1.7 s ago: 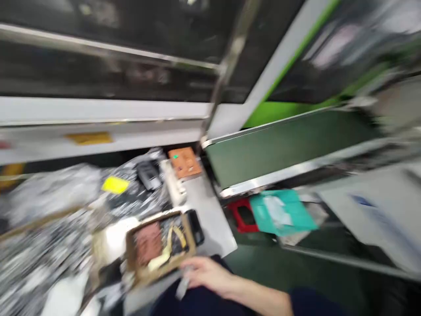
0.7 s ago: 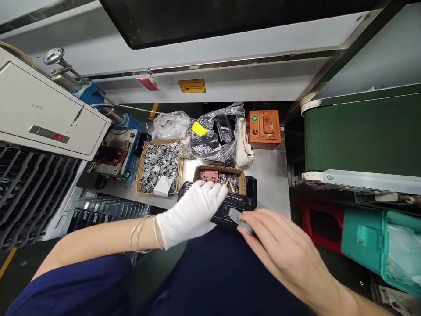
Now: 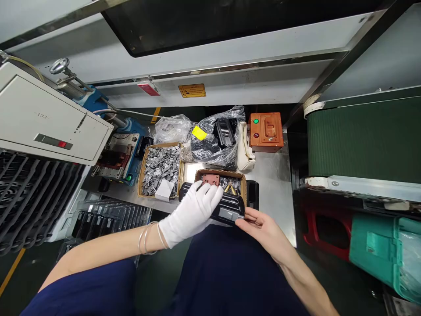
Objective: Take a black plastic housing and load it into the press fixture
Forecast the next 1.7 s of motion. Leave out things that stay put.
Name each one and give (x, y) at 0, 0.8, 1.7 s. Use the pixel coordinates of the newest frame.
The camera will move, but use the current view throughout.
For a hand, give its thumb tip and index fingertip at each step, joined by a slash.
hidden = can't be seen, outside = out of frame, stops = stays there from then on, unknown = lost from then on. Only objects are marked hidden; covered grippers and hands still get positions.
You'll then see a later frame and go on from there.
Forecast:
black plastic housing: (212, 203) (198, 194) (181, 200)
left hand: (212, 209)/(221, 189) (195, 203)/(205, 183) (184, 209)/(180, 194)
right hand: (233, 217)/(229, 208) (212, 199)/(226, 213) (212, 141)/(210, 139)

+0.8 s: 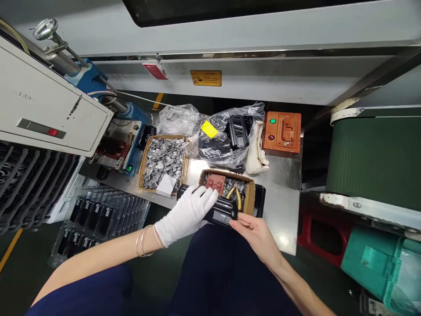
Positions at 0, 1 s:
black plastic housing: (208, 205) (185, 203)
left hand: (203, 212)/(215, 192) (188, 214)/(184, 195)
right hand: (226, 217)/(240, 232) (222, 139)/(220, 137)

